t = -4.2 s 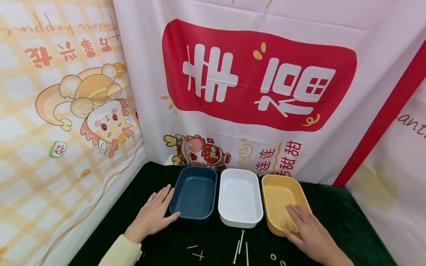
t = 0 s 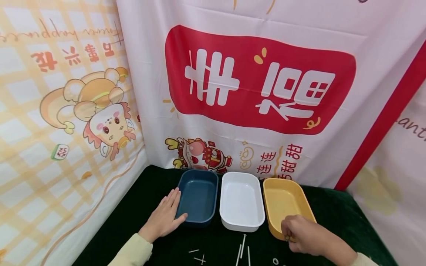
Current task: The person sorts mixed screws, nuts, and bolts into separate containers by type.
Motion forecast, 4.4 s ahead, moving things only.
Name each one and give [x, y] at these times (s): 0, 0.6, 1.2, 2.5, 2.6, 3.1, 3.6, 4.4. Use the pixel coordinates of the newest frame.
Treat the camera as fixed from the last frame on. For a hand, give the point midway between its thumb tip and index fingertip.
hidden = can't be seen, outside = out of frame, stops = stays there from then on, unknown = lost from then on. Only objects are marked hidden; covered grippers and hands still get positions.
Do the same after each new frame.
silver hex nut: [288, 238] [255, 220] [227, 196] [209, 207] stops
right hand: [280, 241] [250, 222] [225, 198] [203, 188] [204, 187] [217, 187] [237, 198] [260, 231]

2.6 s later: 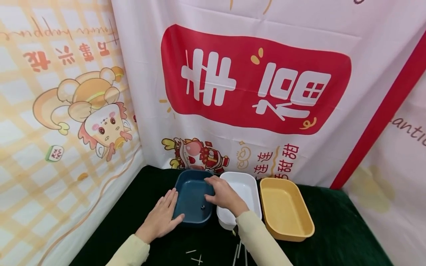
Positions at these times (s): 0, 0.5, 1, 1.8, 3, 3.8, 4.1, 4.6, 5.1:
silver hex nut: [281, 265] [281, 265] [281, 265] [281, 265] hidden hidden hidden [281, 260] [266, 246]
right hand: [201, 187] [214, 187] [233, 198] [257, 231] outside outside outside outside [257, 248]

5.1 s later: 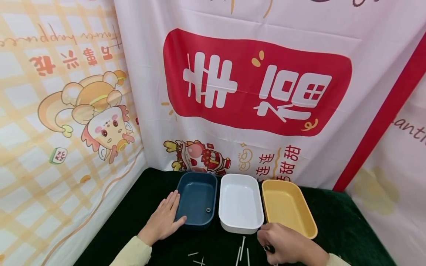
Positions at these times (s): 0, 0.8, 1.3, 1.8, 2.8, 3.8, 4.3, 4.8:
silver hex nut: [268, 248] [234, 221] [218, 207] [205, 206] [181, 207] stops
right hand: [259, 250] [229, 224] [212, 209] [200, 208] [222, 211] [262, 241] [268, 256] [269, 260]

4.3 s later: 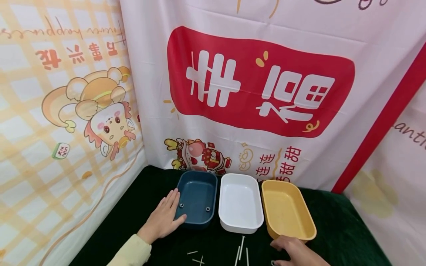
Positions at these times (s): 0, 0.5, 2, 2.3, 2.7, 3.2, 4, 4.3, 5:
silver hex nut: [273, 262] [273, 262] [270, 256] [264, 247] [249, 230] [235, 215] [213, 203] [199, 193] [199, 193]
right hand: [267, 255] [268, 259] [259, 260] [255, 250] [240, 233] [227, 218] [201, 204] [200, 194] [226, 194]

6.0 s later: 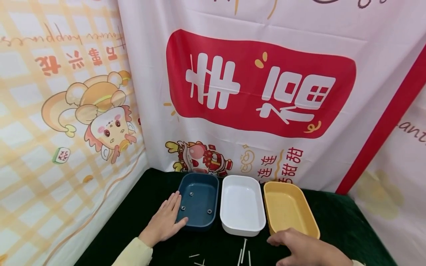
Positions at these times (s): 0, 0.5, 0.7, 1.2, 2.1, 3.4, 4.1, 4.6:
silver hex nut: hidden hidden hidden hidden hidden [253, 239] [226, 212] [211, 204]
right hand: [267, 254] outside outside outside outside [248, 242] [221, 214] [205, 207]

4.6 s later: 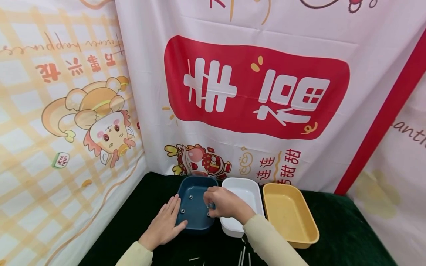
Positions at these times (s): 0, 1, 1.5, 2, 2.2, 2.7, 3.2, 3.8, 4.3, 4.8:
silver hex nut: [210, 206] [202, 190] stops
right hand: [204, 209] [204, 194] [222, 192] [239, 200] [244, 204] [247, 212] unknown

